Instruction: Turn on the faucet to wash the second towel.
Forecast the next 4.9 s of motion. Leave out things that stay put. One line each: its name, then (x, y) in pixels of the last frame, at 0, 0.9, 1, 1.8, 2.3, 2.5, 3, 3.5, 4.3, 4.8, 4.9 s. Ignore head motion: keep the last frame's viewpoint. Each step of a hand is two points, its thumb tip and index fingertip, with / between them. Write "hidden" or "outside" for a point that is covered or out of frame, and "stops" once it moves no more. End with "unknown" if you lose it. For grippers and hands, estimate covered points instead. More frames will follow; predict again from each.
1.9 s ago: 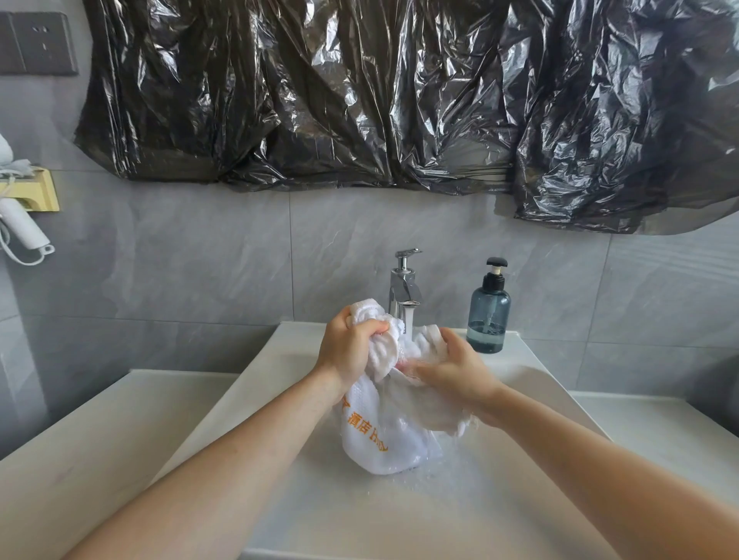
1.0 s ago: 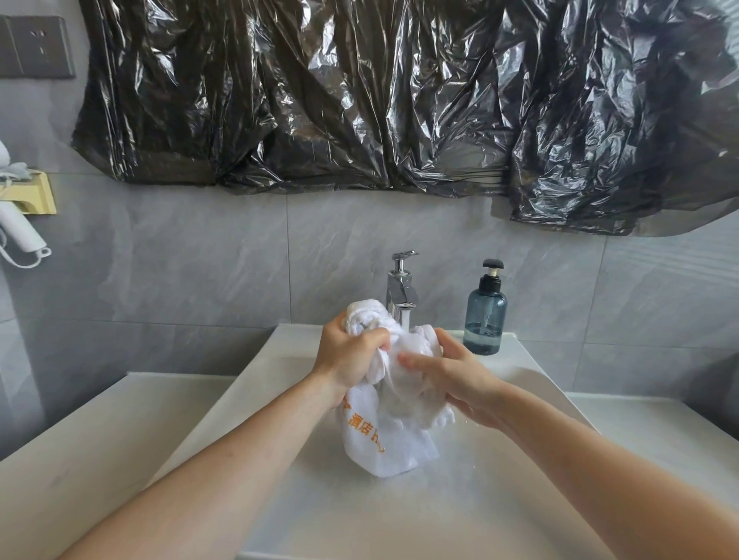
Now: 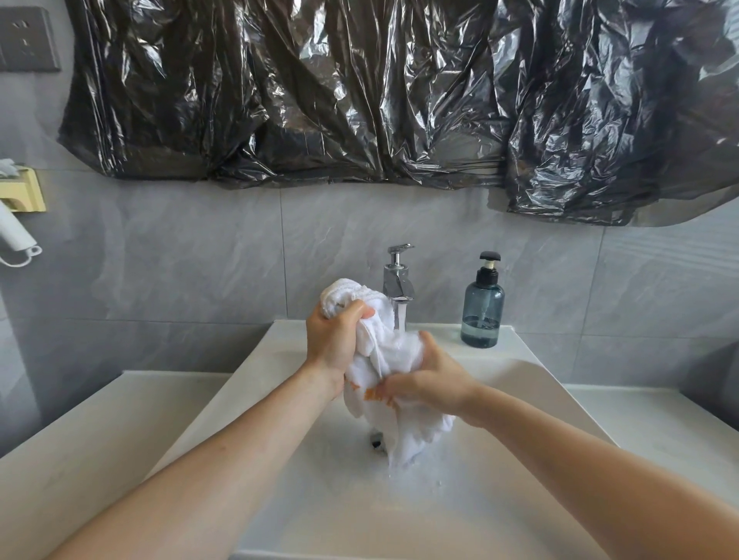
white towel with orange lettering: (387, 360) (394, 381) (392, 381) (398, 380) (402, 372) (397, 358) (394, 364) (395, 369) (395, 373) (392, 365) (393, 364)
left hand: (371, 312)/(366, 309) (397, 315)/(384, 346) (392, 315)/(383, 351) (394, 344)/(389, 345) (394, 310)/(392, 318) (380, 314)/(388, 322) (400, 309)/(375, 345) (393, 317)/(389, 341) (384, 318)/(388, 337) (393, 309)/(400, 333) (404, 308)/(402, 336)
right hand: (381, 395)/(398, 356) (401, 351)/(414, 336) (398, 350)/(410, 338) (410, 333)/(407, 333) (388, 341)/(406, 328) (367, 374)/(406, 329) (402, 369)/(393, 343) (400, 374)/(393, 373) (415, 372)/(393, 367) (397, 374)/(403, 337) (402, 372)/(411, 333)

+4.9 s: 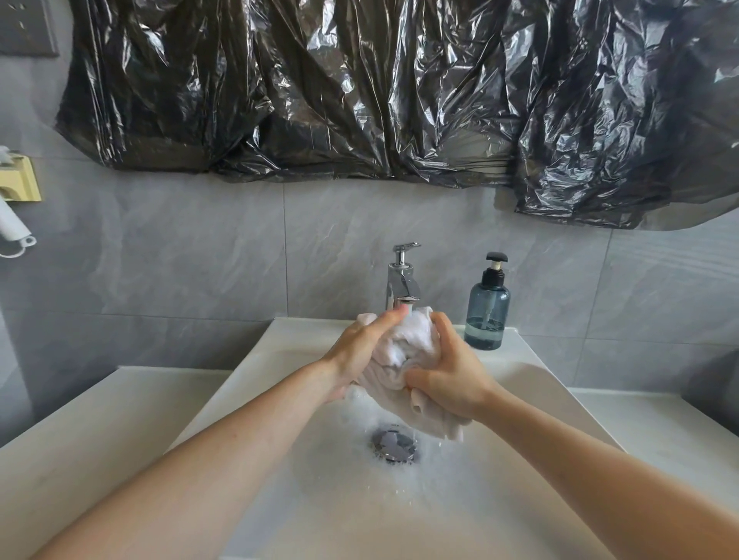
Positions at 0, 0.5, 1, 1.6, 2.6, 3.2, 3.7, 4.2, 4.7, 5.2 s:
white towel with orange lettering: (398, 365) (389, 363) (397, 362) (393, 367) (400, 357) (397, 356) (400, 355) (405, 351) (402, 367) (406, 359)
left hand: (411, 308)/(407, 337) (387, 332)/(364, 322) (408, 321)/(395, 334) (418, 340)/(408, 358) (390, 305)/(388, 331) (390, 303)/(391, 333) (391, 302)/(391, 331) (401, 303)/(413, 333) (402, 325)/(406, 335) (404, 331)/(391, 328)
right hand: (408, 373)/(417, 334) (396, 362)/(422, 319) (397, 383)/(397, 372) (405, 384)/(400, 352) (394, 366)/(398, 371) (397, 352)/(389, 363) (400, 356)/(400, 360) (410, 344)/(398, 343) (404, 334)/(405, 360) (419, 324)/(392, 359)

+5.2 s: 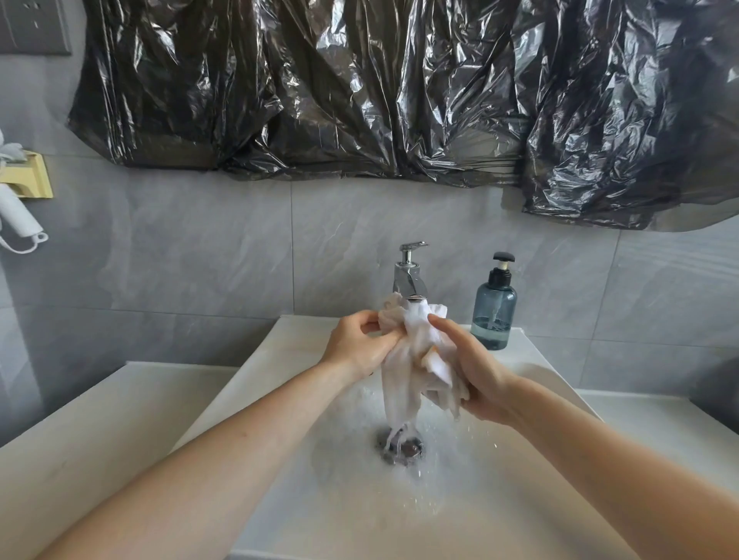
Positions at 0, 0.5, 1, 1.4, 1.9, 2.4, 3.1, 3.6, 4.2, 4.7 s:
white towel with orange lettering: (412, 358) (418, 353) (406, 364) (404, 370) (398, 371) (399, 370) (406, 357) (410, 353) (410, 363) (412, 356)
left hand: (410, 330)/(397, 326) (411, 311)/(401, 330) (401, 317)/(382, 327) (420, 312)/(402, 342) (393, 309)/(397, 333) (391, 309)/(398, 329) (407, 297)/(397, 325) (424, 327)/(418, 338) (389, 301)/(393, 323) (429, 319)/(419, 332)
right hand: (425, 322)/(398, 358) (429, 347)/(422, 366) (385, 384)/(405, 360) (413, 372)/(406, 357) (402, 349)/(405, 372) (407, 344)/(411, 358) (421, 333)/(419, 330) (408, 363)/(420, 303) (400, 349)/(398, 345) (404, 372)/(431, 294)

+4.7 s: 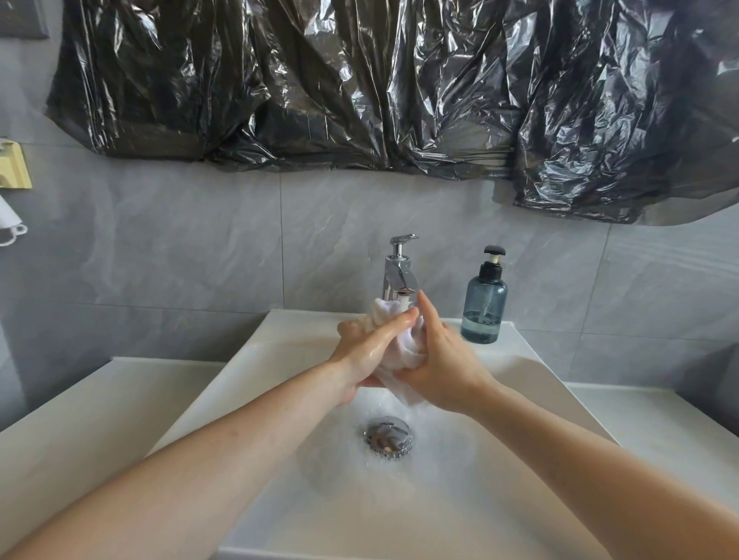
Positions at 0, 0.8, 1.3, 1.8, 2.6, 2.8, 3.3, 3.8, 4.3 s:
white towel with orange lettering: (402, 350) (403, 349) (399, 353) (401, 352) (398, 352) (400, 347) (408, 336) (406, 357) (393, 357)
left hand: (419, 312)/(409, 326) (410, 319)/(384, 306) (410, 323)/(395, 315) (400, 308)/(385, 324) (388, 309)/(388, 332) (394, 305)/(394, 323) (422, 317)/(410, 329) (384, 295)/(387, 332) (375, 299)/(383, 327)
right hand: (393, 366)/(421, 287) (391, 377)/(396, 364) (400, 385)/(399, 348) (390, 381)/(396, 372) (403, 377)/(415, 372) (403, 371)/(418, 386) (391, 369)/(417, 336) (421, 304)/(430, 351) (411, 311)/(413, 326)

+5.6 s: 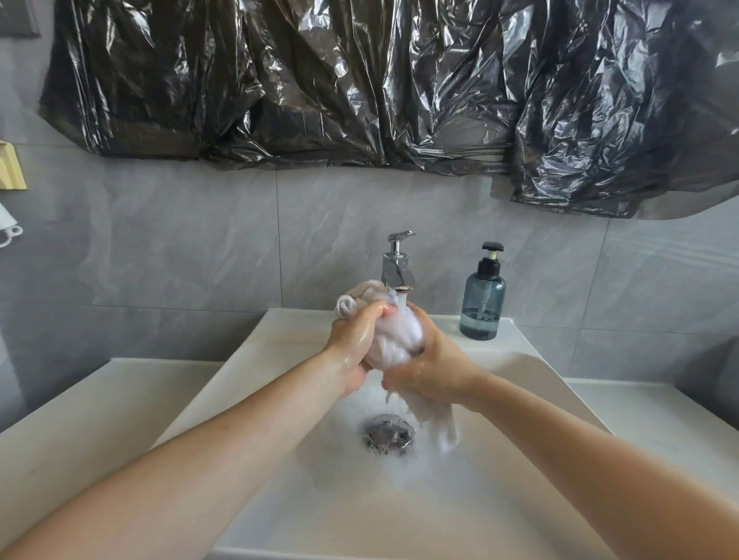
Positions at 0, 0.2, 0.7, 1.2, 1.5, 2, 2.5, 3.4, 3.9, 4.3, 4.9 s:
left hand: (399, 312)/(394, 313) (404, 311)/(395, 315) (395, 307)/(406, 349) (404, 321)/(386, 293) (397, 310)/(392, 308) (402, 322)/(388, 306) (384, 304)/(379, 317) (399, 301)/(387, 314) (408, 312)/(405, 318) (405, 318)/(391, 306) (414, 320)/(399, 330)
right hand: (386, 388)/(392, 307) (404, 380)/(393, 350) (407, 378)/(401, 359) (384, 371)/(389, 330) (392, 371)/(388, 347) (366, 381)/(363, 342) (375, 372)/(376, 359) (389, 366)/(400, 360) (411, 358)/(406, 334) (389, 379)/(390, 339) (400, 380)/(401, 364)

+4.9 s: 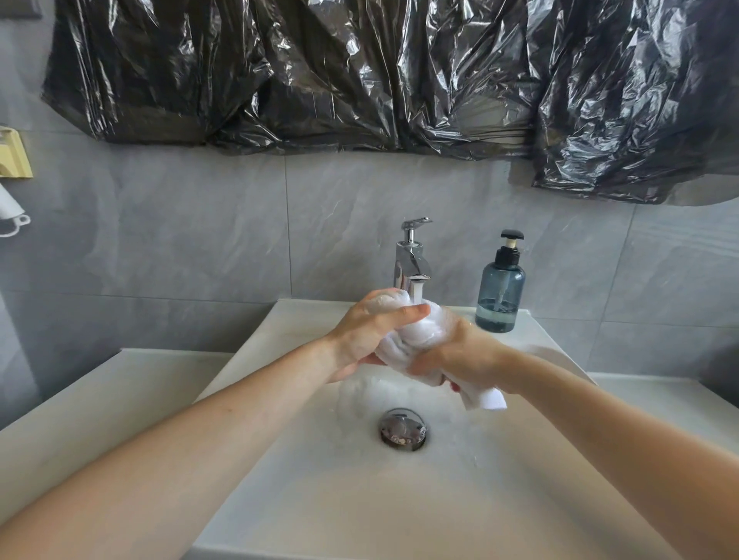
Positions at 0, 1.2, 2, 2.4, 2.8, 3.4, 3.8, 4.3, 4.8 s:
white towel with orange lettering: (413, 337) (408, 337) (409, 337) (418, 347) (409, 349) (409, 348) (405, 346) (398, 339) (390, 341)
left hand: (432, 311)/(415, 322) (406, 302)/(415, 310) (413, 312)/(397, 310) (414, 324)/(404, 306) (421, 317)/(403, 303) (409, 301)/(385, 323) (397, 299)/(374, 325) (386, 297)/(369, 319) (377, 297)/(361, 321)
right hand: (416, 373)/(417, 357) (418, 371)/(399, 334) (409, 376)/(416, 308) (408, 393)/(401, 365) (419, 379)/(417, 353) (392, 386)/(398, 366) (405, 381)/(403, 364) (421, 365)/(390, 315) (405, 363)/(392, 298)

